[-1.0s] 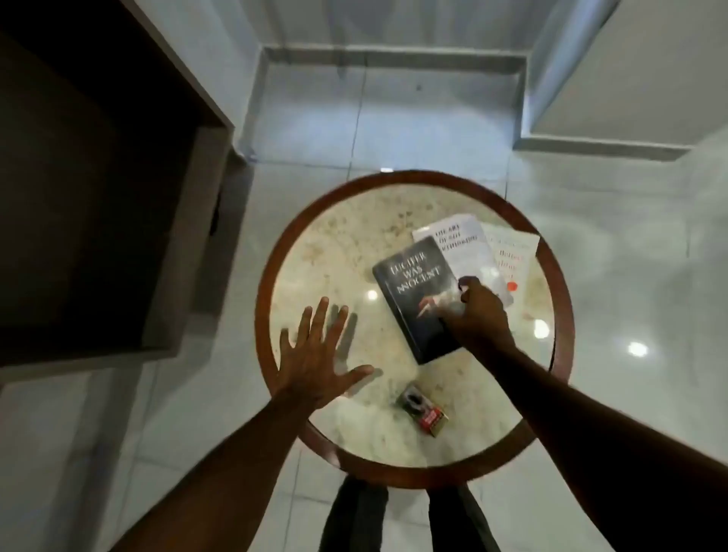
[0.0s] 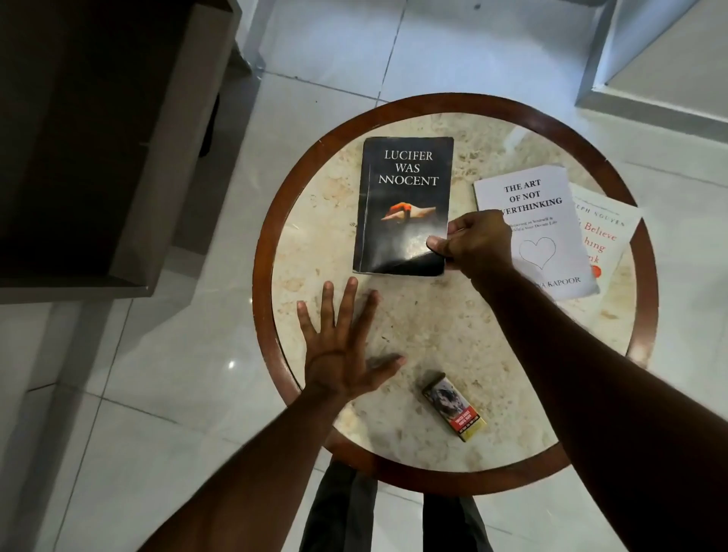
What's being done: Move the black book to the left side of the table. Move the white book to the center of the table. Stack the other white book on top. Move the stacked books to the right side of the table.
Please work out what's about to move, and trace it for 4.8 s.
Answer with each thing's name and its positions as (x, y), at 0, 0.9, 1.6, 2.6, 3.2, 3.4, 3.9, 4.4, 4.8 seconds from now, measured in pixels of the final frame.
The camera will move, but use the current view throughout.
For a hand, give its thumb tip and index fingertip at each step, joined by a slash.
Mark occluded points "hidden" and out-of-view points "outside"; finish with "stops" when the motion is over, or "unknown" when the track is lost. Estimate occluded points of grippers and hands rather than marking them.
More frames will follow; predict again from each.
black book (Lucifer Was Innocent): (404, 206) (416, 147) (416, 147) (416, 147) (416, 147) (416, 147) (430, 112) (407, 170) (404, 179)
white book with black title (The Art of Not Overthinking): (535, 233) (539, 207) (400, 200) (400, 200) hidden hidden hidden (412, 182) (411, 193)
white book with red title (Don't Believe Everything You Think): (597, 245) (597, 245) (597, 245) (456, 190) (398, 226) (397, 229) (415, 200) (403, 207) (401, 229)
left hand: (401, 355)/(370, 289) (407, 358)/(374, 290) (389, 359)/(355, 293) (401, 354)/(369, 288) (337, 293)/(321, 284) (343, 222)/(321, 209) (372, 187)/(369, 158) (359, 214)/(356, 180) (362, 231)/(352, 206)
right hand: (425, 244)/(446, 243) (546, 246)/(560, 241) (457, 241)/(469, 237) (463, 239)/(497, 213) (433, 221)/(456, 219) (423, 223)/(433, 224) (454, 209)/(449, 189) (456, 227)/(448, 186) (446, 229)/(447, 197)

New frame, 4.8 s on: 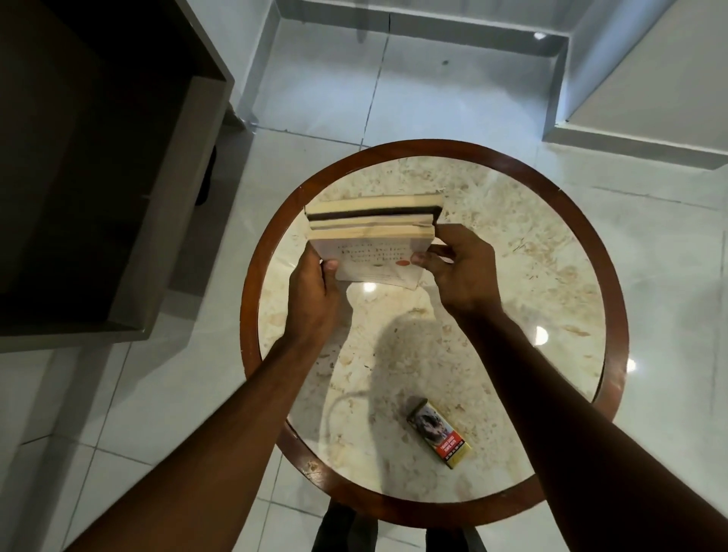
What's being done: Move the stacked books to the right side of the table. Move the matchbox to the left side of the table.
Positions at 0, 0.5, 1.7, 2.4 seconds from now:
black book (Lucifer Was Innocent): (374, 209) (457, 218) (552, 210) (552, 210)
white book with red title (Don't Believe Everything You Think): (371, 255) (465, 290) (569, 253) (569, 253)
small red and yellow matchbox: (439, 432) (439, 432) hidden (392, 178)
left hand: (337, 259)/(328, 236) (420, 278)/(412, 288) (439, 344)/(410, 283) (411, 345)/(383, 282)
right hand: (415, 253)/(415, 224) (494, 273)/(504, 279) (448, 439)/(444, 405) (373, 183)/(404, 155)

